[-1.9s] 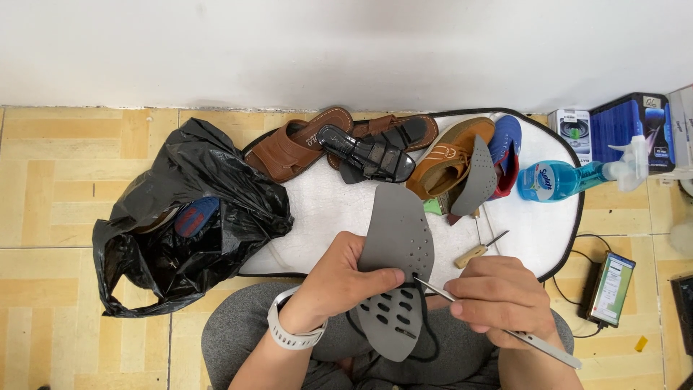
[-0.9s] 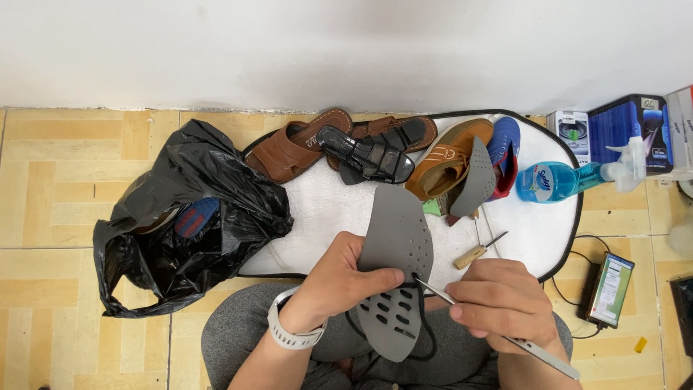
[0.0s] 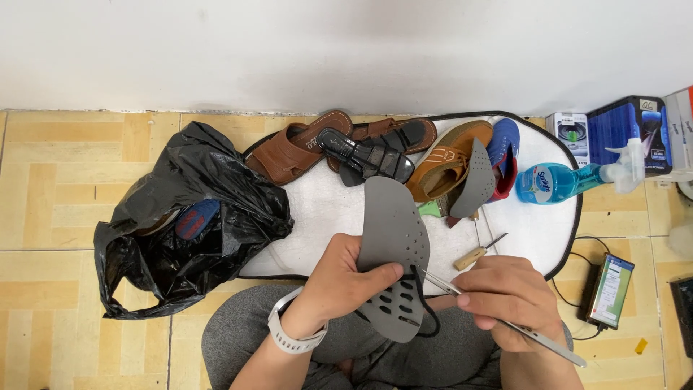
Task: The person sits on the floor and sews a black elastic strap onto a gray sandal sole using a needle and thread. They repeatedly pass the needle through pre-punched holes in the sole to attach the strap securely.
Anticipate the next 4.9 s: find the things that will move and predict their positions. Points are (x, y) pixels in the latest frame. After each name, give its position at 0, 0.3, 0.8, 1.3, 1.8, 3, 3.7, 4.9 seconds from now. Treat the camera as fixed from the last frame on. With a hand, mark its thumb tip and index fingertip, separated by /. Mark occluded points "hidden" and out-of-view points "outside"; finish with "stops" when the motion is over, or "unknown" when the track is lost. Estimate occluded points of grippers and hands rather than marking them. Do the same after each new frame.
gray perforated sole piece: (393, 255) (395, 260) (397, 260) (399, 262) (399, 263) (186, 314) (273, 269) (376, 261)
long metal tweezers: (502, 319) (494, 327) (496, 325) (496, 321) (500, 326) (263, 357) (360, 328) (461, 324)
black elastic cord: (428, 310) (428, 318) (432, 317) (437, 315) (437, 317) (233, 278) (325, 315) (406, 315)
left hand: (396, 272)/(391, 280) (396, 274)/(391, 280) (397, 278)/(390, 284) (400, 280)/(398, 282) (399, 279)/(396, 282) (191, 341)/(195, 329) (279, 287)/(284, 285) (371, 280)/(374, 279)
right hand: (476, 319)/(459, 303) (464, 325)/(448, 311) (465, 320)/(450, 309) (466, 321)/(452, 306) (471, 323)/(456, 310) (244, 338)/(235, 355) (324, 325)/(320, 310) (435, 320)/(423, 308)

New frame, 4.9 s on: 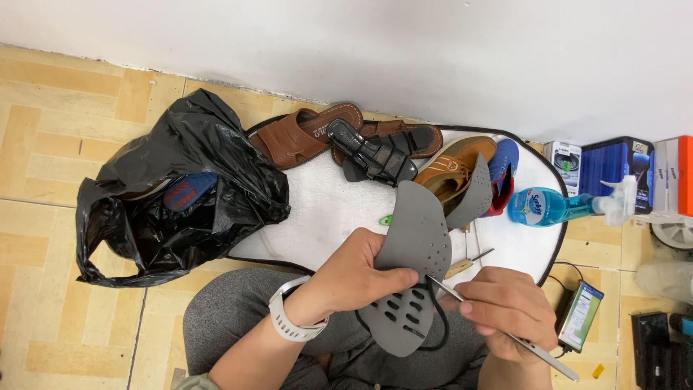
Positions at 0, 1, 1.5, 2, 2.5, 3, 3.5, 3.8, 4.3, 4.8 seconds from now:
gray perforated sole piece: (414, 260) (366, 212) (337, 191) (398, 241) (401, 256) (403, 257) (404, 256) stops
long metal tweezers: (502, 328) (440, 241) (448, 237) (555, 324) (505, 339) (494, 339) (497, 335) (499, 331) (495, 338) (500, 334)
black elastic cord: (443, 316) (423, 235) (425, 246) (412, 336) (408, 355) (407, 357) (409, 355) (410, 353) stops
left hand: (409, 279)/(410, 278) (367, 212)/(374, 199) (365, 210)/(366, 230) (401, 254)/(414, 242) (404, 269)/(409, 265) (402, 272)/(404, 270) (404, 274)/(406, 273) (406, 274)/(403, 276) (405, 274)/(395, 282) (406, 278)/(398, 285)
right hand: (476, 323)/(460, 311) (421, 280)/(412, 239) (413, 260)/(420, 257) (568, 339)/(508, 308) (484, 344)/(463, 323) (472, 347)/(454, 323) (473, 340)/(458, 319) (473, 335)/(457, 314) (474, 347)/(457, 322) (472, 333)/(459, 315)

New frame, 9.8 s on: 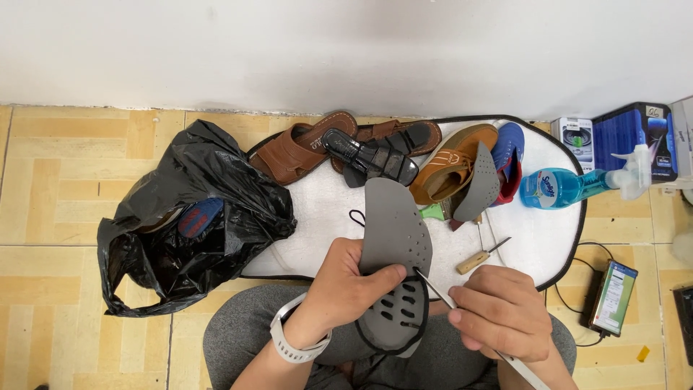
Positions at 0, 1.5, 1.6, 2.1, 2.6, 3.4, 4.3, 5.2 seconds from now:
long metal tweezers: (486, 335) (500, 334) (500, 337) (504, 334) (498, 332) (497, 331) (500, 339) (498, 338)
right hand: (457, 334)/(449, 316) (483, 339)/(462, 321) (480, 345)/(462, 324) (488, 339)/(469, 320) (477, 334)/(461, 318) (476, 336)/(459, 317) (480, 344)/(463, 324) (475, 340)/(460, 324)

